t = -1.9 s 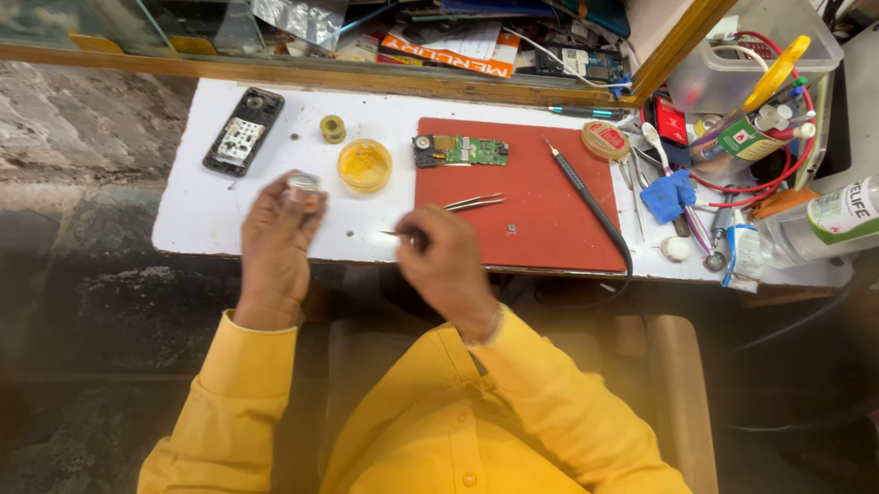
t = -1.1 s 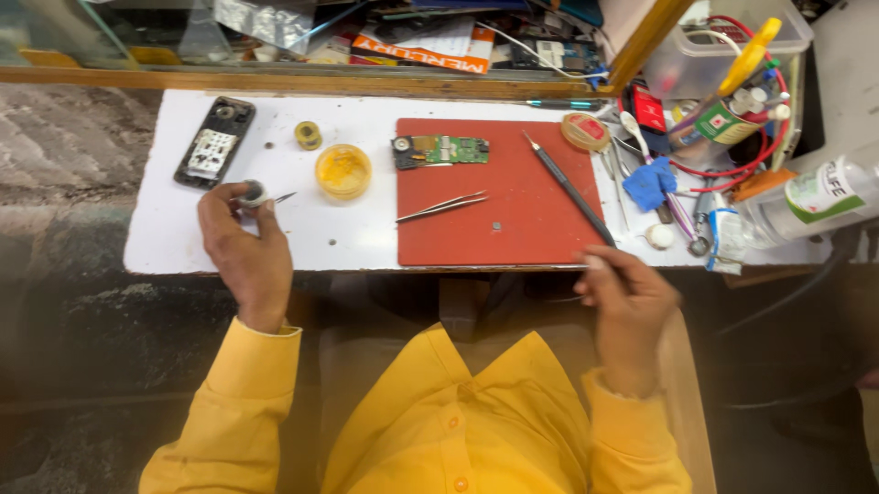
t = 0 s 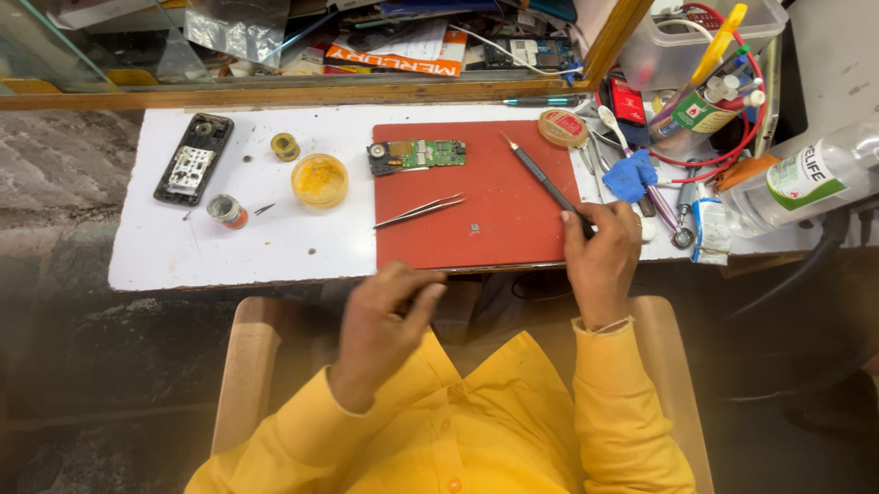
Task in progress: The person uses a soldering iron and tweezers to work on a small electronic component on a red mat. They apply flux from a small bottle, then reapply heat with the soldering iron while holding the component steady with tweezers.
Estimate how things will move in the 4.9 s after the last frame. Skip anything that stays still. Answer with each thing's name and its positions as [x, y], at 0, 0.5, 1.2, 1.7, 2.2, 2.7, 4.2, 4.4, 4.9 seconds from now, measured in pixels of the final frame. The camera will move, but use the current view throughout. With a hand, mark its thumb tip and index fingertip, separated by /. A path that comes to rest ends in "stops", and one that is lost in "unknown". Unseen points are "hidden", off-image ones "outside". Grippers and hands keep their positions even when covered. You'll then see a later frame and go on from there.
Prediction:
black soldering iron: [547, 184] [513, 256] [598, 310] [673, 304] hidden hidden [603, 249] [594, 242] [578, 242]
metal tweezers: [420, 210] [420, 210] [420, 210] [420, 210] [420, 210] [422, 205] [434, 202] stops
left hand: [440, 286]/[439, 273] [543, 272]/[552, 276] [543, 329]/[537, 323] [271, 219]/[257, 199] [282, 220]/[277, 215] [395, 213]/[385, 209] [450, 215]/[449, 207] [450, 213]/[449, 206] [455, 216]/[455, 210]
right hand: [564, 211]/[579, 204] [557, 323]/[573, 312] [666, 385]/[617, 315] [738, 372]/[697, 299] outside outside [574, 242]/[581, 223] [579, 241]/[577, 226] [534, 230]/[538, 218]

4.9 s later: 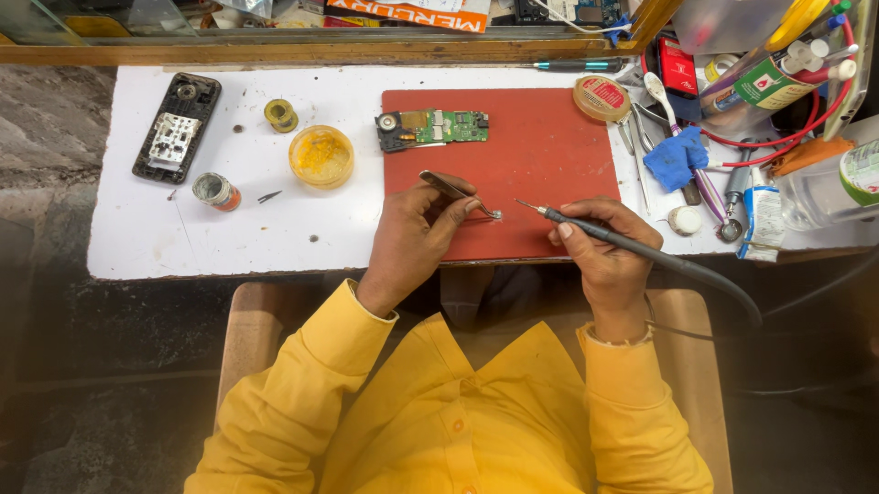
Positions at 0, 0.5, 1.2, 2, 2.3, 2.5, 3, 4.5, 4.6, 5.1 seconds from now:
black soldering iron: [613, 237] [597, 248] [592, 251] stops
right hand: [562, 222]/[568, 208] [545, 233]/[547, 221] [540, 233]/[539, 221] stops

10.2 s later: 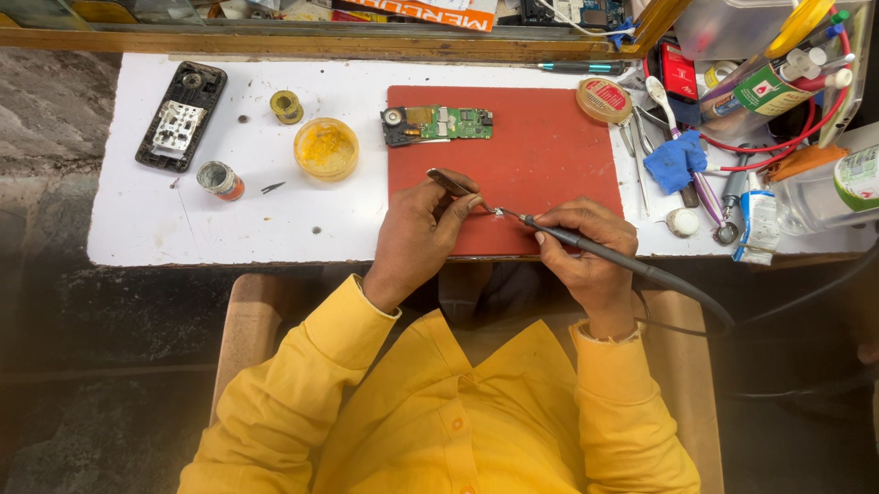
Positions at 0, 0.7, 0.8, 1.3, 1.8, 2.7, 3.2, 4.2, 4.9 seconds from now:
metal tweezers: [459, 189] [458, 188] [458, 188] [459, 187] [460, 189] [460, 188] [467, 163] stops
left hand: [474, 199]/[473, 192] [472, 199]/[473, 191] [474, 198]/[475, 191] [473, 199]/[472, 191] [474, 201]/[473, 193] [474, 200]/[473, 193] [478, 175]/[479, 167] stops

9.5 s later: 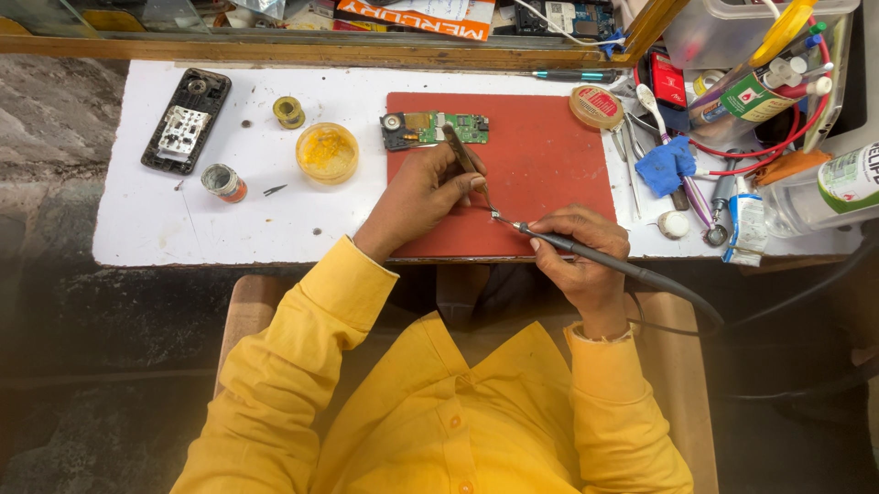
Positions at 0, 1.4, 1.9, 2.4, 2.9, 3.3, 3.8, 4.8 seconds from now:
black soldering iron: [586, 251] [588, 250] [589, 249] [588, 249] [586, 248] [584, 247] [582, 246] [591, 271]
right hand: [536, 236]/[538, 225] [538, 232]/[539, 224] [539, 231]/[540, 222] [537, 230]/[538, 222] [536, 229]/[537, 219] [533, 230]/[534, 219] [531, 230]/[531, 219] [554, 240]/[557, 228]

